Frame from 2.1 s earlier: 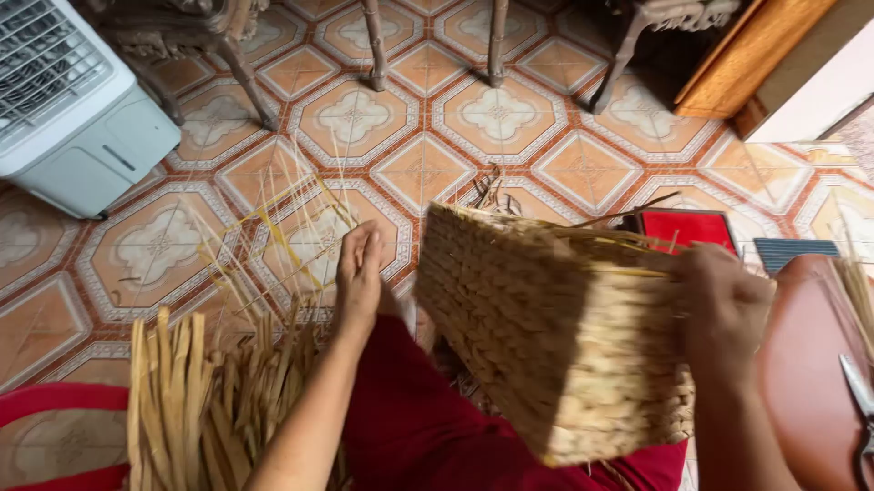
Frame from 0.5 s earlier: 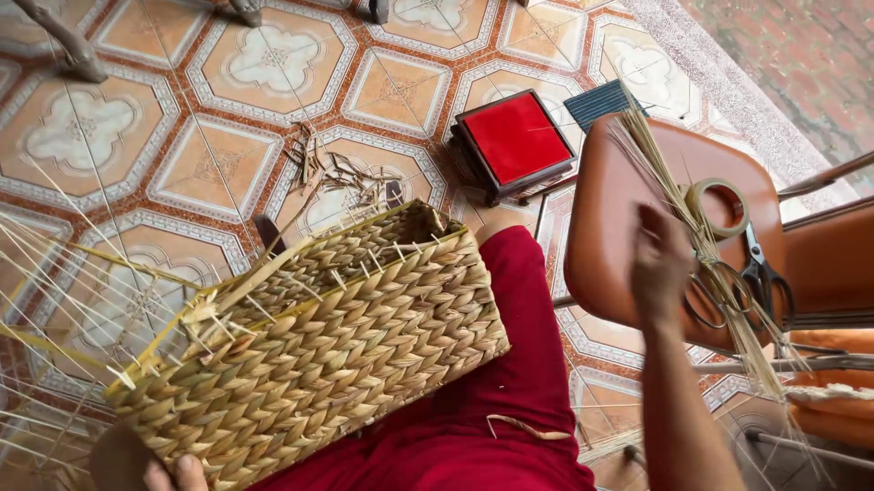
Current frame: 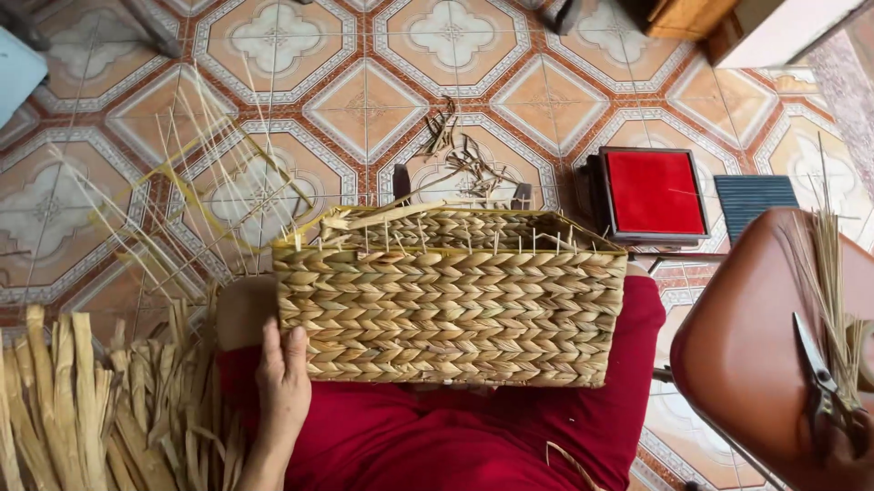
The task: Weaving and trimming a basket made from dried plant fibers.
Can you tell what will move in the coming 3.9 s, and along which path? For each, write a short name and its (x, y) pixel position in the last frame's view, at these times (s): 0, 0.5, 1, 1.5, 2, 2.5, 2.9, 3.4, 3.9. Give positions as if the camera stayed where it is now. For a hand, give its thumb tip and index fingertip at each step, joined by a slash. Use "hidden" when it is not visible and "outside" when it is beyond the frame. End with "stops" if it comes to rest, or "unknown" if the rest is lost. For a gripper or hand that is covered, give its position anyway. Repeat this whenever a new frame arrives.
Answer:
woven rectangular basket: (448, 297) (437, 289) (433, 291) (426, 286) (429, 281) (429, 283) (434, 287) (438, 295) (446, 293)
large metal scissors: (827, 369) (711, 308) (598, 248) (575, 243) (570, 239) (517, 233) (532, 220) (461, 226) (460, 228)
left hand: (295, 331)/(273, 315) (377, 272)/(383, 258) (516, 222)/(503, 217) (520, 226)/(506, 219) (475, 211)/(467, 211) (485, 222)/(478, 215) (451, 199)/(445, 193) (407, 222)/(413, 204) (425, 213)/(427, 202)

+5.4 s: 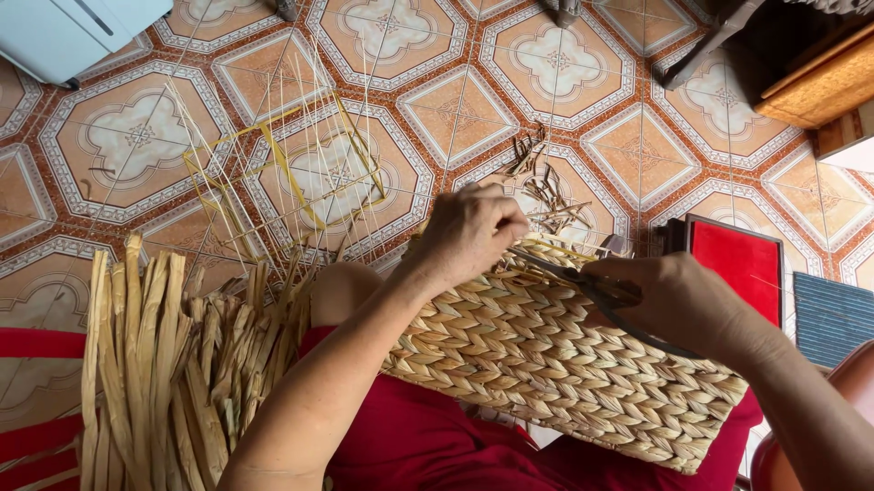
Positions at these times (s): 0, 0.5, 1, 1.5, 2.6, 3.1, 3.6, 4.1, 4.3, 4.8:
woven rectangular basket: (560, 355) (559, 350) (565, 353) (581, 348) (597, 352) (591, 351) (586, 348) (581, 353) (582, 366) (590, 363)
large metal scissors: (574, 276) (576, 270) (495, 341) (478, 319) (540, 348) (639, 387) (660, 401) (679, 370) (688, 387) (568, 434)
left hand: (524, 231)/(513, 230) (427, 230)/(427, 219) (452, 250)/(454, 246) (472, 268)/(456, 260) (545, 272)/(551, 251) (625, 319)/(606, 313) (626, 323)/(606, 305) (624, 321)/(617, 309) (603, 277)/(615, 267) (378, 377)/(365, 355)
right hand: (584, 325)/(579, 272) (587, 324)/(585, 259) (510, 369)/(510, 313) (498, 366)/(491, 292) (569, 397)/(555, 320) (649, 427)/(660, 359) (672, 439)/(691, 371) (689, 421)/(701, 346) (697, 433)/(716, 367) (586, 479)/(602, 416)

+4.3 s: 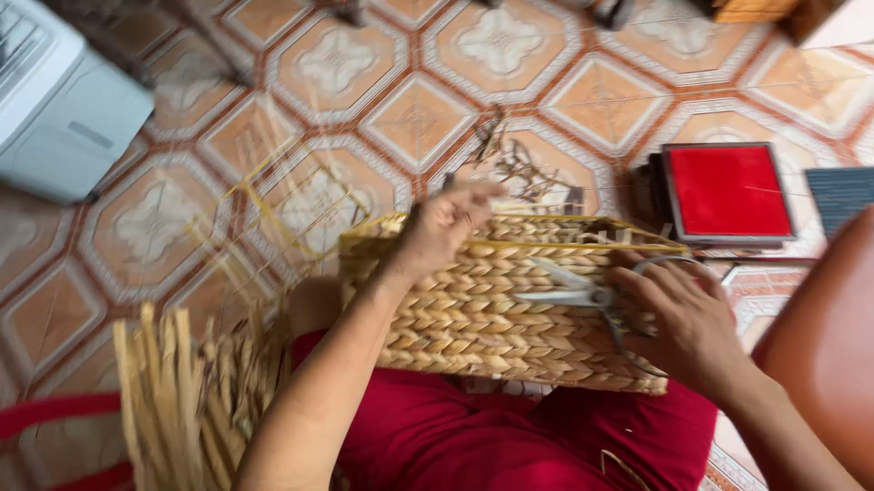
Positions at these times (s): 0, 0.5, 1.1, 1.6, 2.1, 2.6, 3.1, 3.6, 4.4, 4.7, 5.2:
woven rectangular basket: (508, 303) (514, 299) (514, 299) (506, 283) (525, 273) (533, 280) (524, 312) (487, 302) (508, 285) (519, 286) (516, 293)
large metal scissors: (601, 296) (512, 366) (393, 366) (639, 395) (687, 361) (666, 329) (646, 300) (648, 300) (682, 268) (726, 278) (711, 290)
left hand: (488, 219)/(500, 208) (344, 357)/(332, 342) (335, 353)/(330, 352) (499, 244)/(498, 211) (666, 221)/(630, 230) (318, 178)/(355, 212) (449, 240)/(454, 228) (643, 349)/(618, 338) (356, 237)/(368, 242) (379, 244)/(382, 217) (459, 243)/(446, 222)
right hand: (624, 336)/(613, 270) (537, 401)/(533, 341) (426, 395)/(399, 346) (604, 392)/(641, 359) (666, 377)/(690, 342) (724, 345)/(702, 313) (617, 330)/(638, 298) (627, 319)/(632, 298) (674, 284)/(671, 264) (697, 301)/(704, 281) (684, 308)/(696, 287)

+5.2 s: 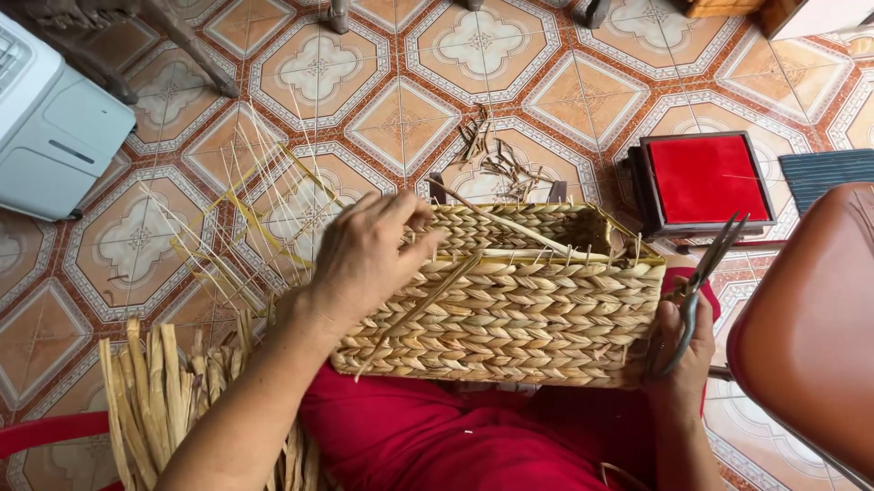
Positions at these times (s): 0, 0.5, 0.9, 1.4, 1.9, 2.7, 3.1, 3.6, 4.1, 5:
large metal scissors: (692, 286) (690, 282) (689, 281) (688, 281) (701, 267) (675, 263) (688, 258) (664, 253) (660, 255) (653, 253)
left hand: (437, 249)/(425, 227) (481, 200)/(479, 194) (503, 200)/(509, 186) (524, 241)/(515, 242) (545, 220)/(538, 218) (532, 171)/(518, 166) (583, 212)/(576, 212) (533, 208)/(527, 208) (530, 209)/(531, 204) (375, 220)/(381, 208)
right hand: (666, 305)/(677, 283) (666, 303)/(676, 282) (665, 302)/(673, 278) (670, 301)/(678, 275) (713, 321)/(703, 254) (703, 310)/(680, 251) (710, 316)/(694, 251) (689, 312)/(663, 246) (687, 310)/(658, 249) (681, 289)/(659, 244)

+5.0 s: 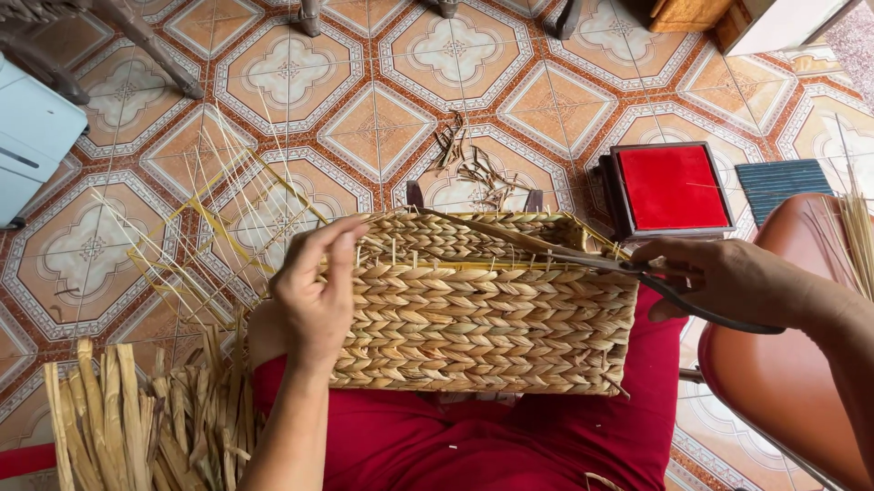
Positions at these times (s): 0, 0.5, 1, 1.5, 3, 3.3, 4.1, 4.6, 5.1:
woven rectangular basket: (467, 308) (462, 312) (448, 317) (422, 320) (416, 322) (421, 321) (411, 322) (418, 320) (464, 319)
large metal scissors: (625, 266) (598, 267) (538, 264) (447, 258) (439, 262) (456, 237) (394, 254) (491, 251) (382, 343)
left hand: (351, 236)/(357, 223) (321, 302)/(327, 290) (334, 311)/(333, 298) (375, 299)/(368, 274) (373, 302)/(368, 278) (344, 303)/(329, 279) (326, 302)/(312, 275) (319, 270)/(310, 247) (350, 283)/(351, 279)
right hand: (652, 301)/(631, 258) (626, 306)/(603, 260) (551, 322)/(545, 254) (456, 306)/(452, 247) (449, 301)/(442, 248) (471, 284)/(456, 232) (413, 292)/(396, 245) (477, 291)/(484, 233) (413, 365)/(384, 316)

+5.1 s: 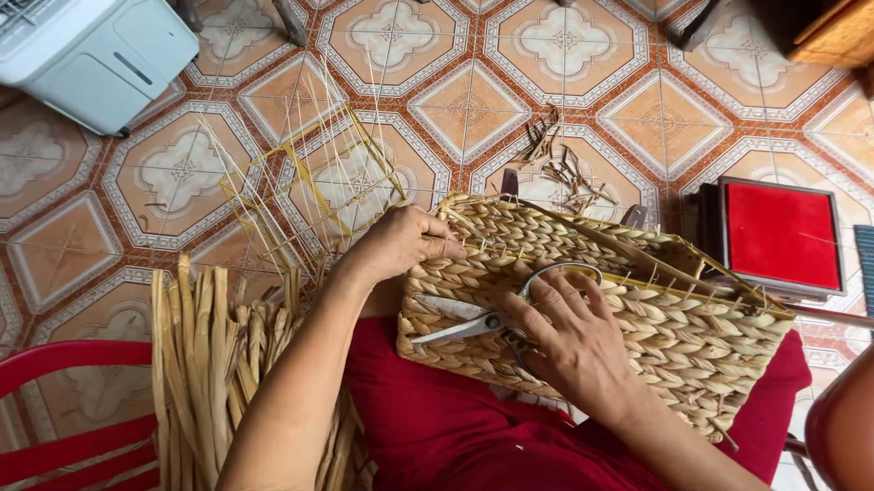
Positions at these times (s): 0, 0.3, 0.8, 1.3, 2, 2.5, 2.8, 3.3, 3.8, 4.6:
woven rectangular basket: (587, 316) (597, 316) (600, 322) (594, 305) (593, 292) (592, 300) (591, 313) (573, 301) (598, 299) (596, 295)
large metal scissors: (493, 322) (491, 321) (497, 342) (652, 355) (668, 348) (710, 337) (732, 356) (805, 401) (786, 372) (788, 360)
left hand: (464, 254)/(462, 250) (473, 257)/(442, 260) (454, 246)/(467, 219) (611, 274)/(622, 243) (634, 278)/(601, 272) (631, 281)/(610, 267) (630, 282)/(622, 266) (763, 295)/(752, 263) (717, 310)/(728, 293) (712, 306)/(714, 291)
right hand: (517, 351)/(505, 295) (523, 355)/(501, 295) (530, 379)/(515, 314) (653, 377)/(675, 330) (679, 378)/(692, 317) (719, 377)/(738, 313) (729, 383)/(761, 326) (766, 430)/(827, 397) (779, 408)/(813, 363) (792, 396)/(815, 351)

